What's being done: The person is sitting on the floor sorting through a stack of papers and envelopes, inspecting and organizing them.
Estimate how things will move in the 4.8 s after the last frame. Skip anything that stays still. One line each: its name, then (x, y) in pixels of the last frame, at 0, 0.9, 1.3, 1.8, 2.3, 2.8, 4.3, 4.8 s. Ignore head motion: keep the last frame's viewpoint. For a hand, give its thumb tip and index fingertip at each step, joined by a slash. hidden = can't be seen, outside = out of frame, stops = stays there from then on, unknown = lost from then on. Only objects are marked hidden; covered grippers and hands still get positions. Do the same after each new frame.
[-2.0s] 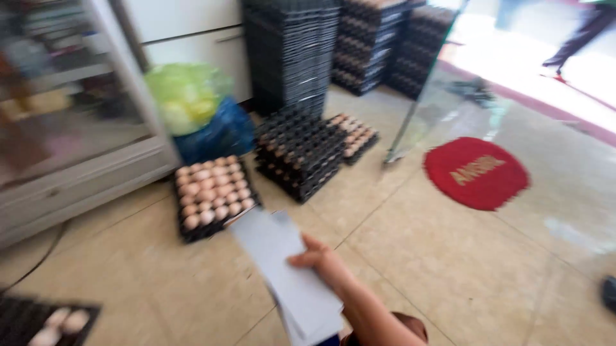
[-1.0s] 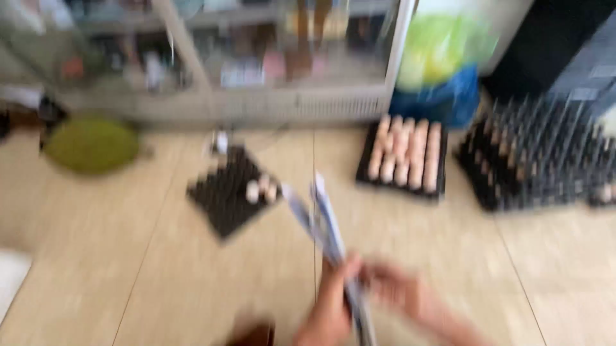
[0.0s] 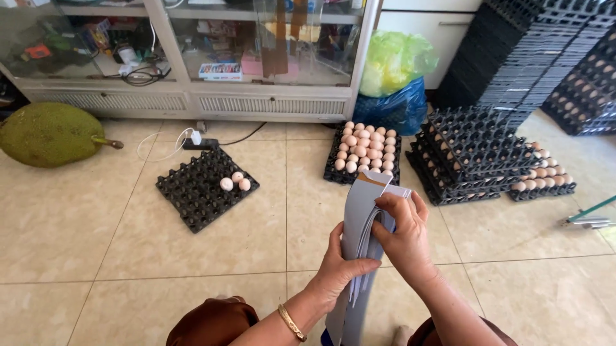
stack of paper booklets: (360, 248) (370, 259) (340, 229) (365, 233) (356, 235) (331, 222) stops
left hand: (376, 262)/(354, 224) (377, 264)/(378, 237) (353, 226)/(345, 206) (368, 246)/(364, 228) (362, 240)/(367, 238) (345, 217)/(333, 211) (331, 216)/(337, 208) (332, 214)/(341, 208)
right hand: (377, 223)/(380, 204) (383, 217)/(381, 207) (406, 198)/(416, 181) (388, 196)/(381, 176) (401, 192)/(396, 176) (359, 226)/(365, 191) (349, 235)/(347, 199) (348, 239)/(358, 188)

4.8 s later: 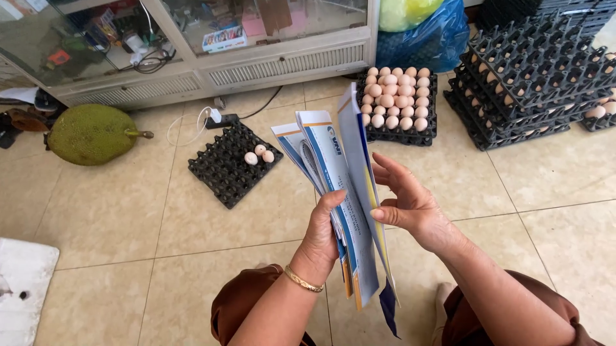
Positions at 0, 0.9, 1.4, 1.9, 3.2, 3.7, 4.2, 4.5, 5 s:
left hand: (348, 188)/(361, 177) (360, 200)/(360, 184) (356, 176)/(351, 159) (352, 178)/(349, 160) (351, 182)/(356, 169) (355, 185)/(351, 169) (353, 183)/(355, 169) (359, 188)/(356, 172) (360, 184)/(352, 170)
right hand: (368, 215)/(375, 153) (368, 221)/(374, 158) (376, 203)/(362, 172) (357, 220)/(359, 172) (366, 207)/(363, 171) (366, 209)/(362, 174) (368, 206)/(362, 177) (371, 208)/(363, 179) (367, 207)/(357, 178)

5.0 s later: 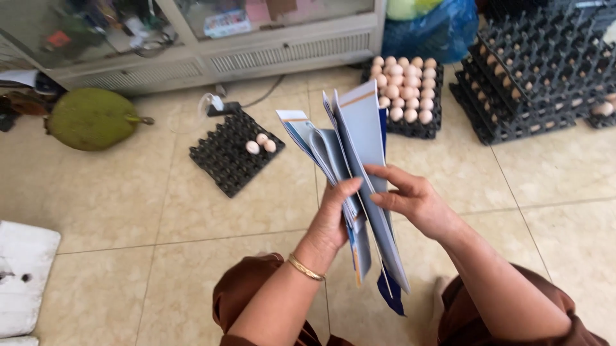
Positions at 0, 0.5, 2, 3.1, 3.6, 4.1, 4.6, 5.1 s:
stack of paper booklets: (354, 183) (356, 188) (353, 181) (351, 190) (349, 191) (352, 214) (212, 322) (308, 343)
white paper slip with orange stripe: hidden hidden hidden (581, 284) outside stops
booklet with blue carbon sheet: hidden hidden hidden hidden hidden hidden (363, 261) outside
left hand: (368, 176)/(359, 161) (358, 183)/(355, 169) (366, 180)/(358, 153) (354, 179)/(362, 178) (352, 178)/(357, 174) (356, 206)/(369, 195) (197, 303)/(225, 276) (300, 330)/(324, 298)
right hand: (373, 200)/(363, 170) (371, 198)/(362, 167) (364, 207)/(364, 166) (594, 291)/(592, 297) (525, 272)/(532, 273) (373, 254)/(370, 204) (454, 318)/(422, 289) outside

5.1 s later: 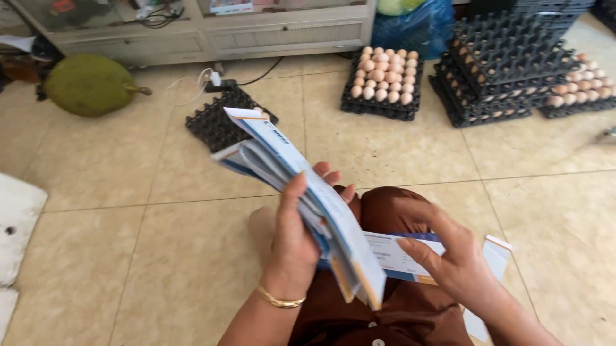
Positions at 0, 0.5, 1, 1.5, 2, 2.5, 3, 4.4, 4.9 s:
stack of paper booklets: (306, 197) (338, 211) (369, 243) (400, 265) stops
VNI booklet with yellow pages: hidden (375, 191) (419, 202) (379, 202) (378, 226) (345, 219) (344, 221) (364, 221) (363, 220)
left hand: (302, 177)/(320, 168) (344, 194)/(356, 185) (373, 272)/(380, 271) (377, 199)/(389, 196) (414, 272)/(413, 289) (394, 226)/(392, 226) (386, 221)/(383, 231) (380, 227)/(380, 230) (380, 229)/(383, 233)
right hand: (400, 246)/(396, 209) (423, 220)/(409, 197) (460, 211)/(440, 197) (440, 242)/(448, 200) (455, 232)/(449, 225) (406, 245)/(401, 227) (411, 238)/(405, 221) (439, 222)/(421, 223) (440, 224)/(422, 222)

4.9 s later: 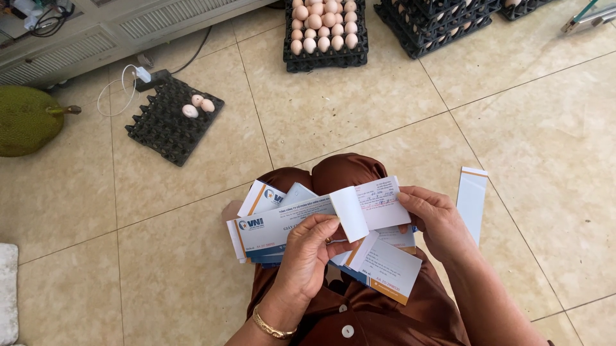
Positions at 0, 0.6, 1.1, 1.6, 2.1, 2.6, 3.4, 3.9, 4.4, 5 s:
VNI booklet with yellow pages: (318, 214) (319, 214) (322, 215) (328, 218) (321, 224) (317, 230) (295, 234) (301, 237) (312, 234) (326, 238)
left hand: (335, 222)/(340, 225) (329, 225)/(334, 229) (333, 228)/(337, 232) (269, 233)/(272, 227) (243, 254)/(245, 238) (313, 256)/(337, 248) (345, 247)/(331, 247) (312, 248)/(315, 247) (232, 250)/(240, 249) (259, 250)/(261, 245)
right hand: (401, 196)/(383, 197) (400, 197)/(389, 175) (400, 198)/(383, 192) (406, 194)/(388, 198) (405, 195)/(399, 205) (392, 230)/(382, 223) (354, 261)/(353, 237) (374, 233)/(366, 224) (405, 211)/(402, 203) (400, 218)/(398, 202)

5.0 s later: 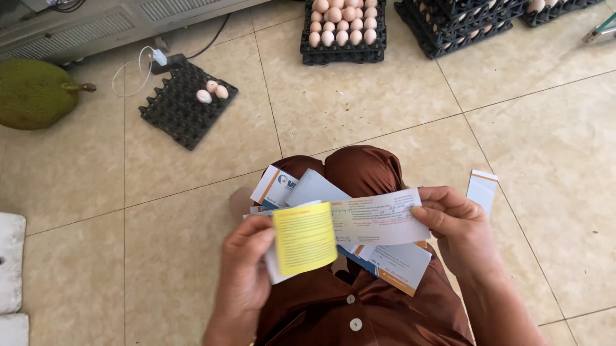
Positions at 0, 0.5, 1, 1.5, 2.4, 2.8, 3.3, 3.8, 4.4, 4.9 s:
stack of paper booklets: (361, 253) (361, 253) (361, 253) (361, 253) (361, 253) (361, 253) (361, 253) (361, 253) (361, 253) (345, 227)
VNI booklet with yellow pages: (342, 226) (316, 224) (312, 223) (323, 223) (325, 224) (329, 223) (296, 228) (308, 222) (316, 213) (540, 166)
left hand: (275, 233)/(278, 228) (324, 232)/(323, 229) (348, 241)/(334, 226) (322, 224)/(318, 232) (314, 221)/(322, 226) (270, 223)/(266, 207) (165, 231)/(147, 211) (213, 214)/(195, 185) (373, 228)/(378, 199) (269, 199)/(264, 181)
right hand: (417, 212)/(415, 196) (350, 260)/(352, 217) (349, 259)/(356, 205) (399, 223)/(398, 176) (403, 213)/(382, 198) (393, 220)/(386, 193) (397, 223)/(392, 192) (402, 221)/(400, 195) (397, 222)/(394, 195) (538, 237)/(561, 218)

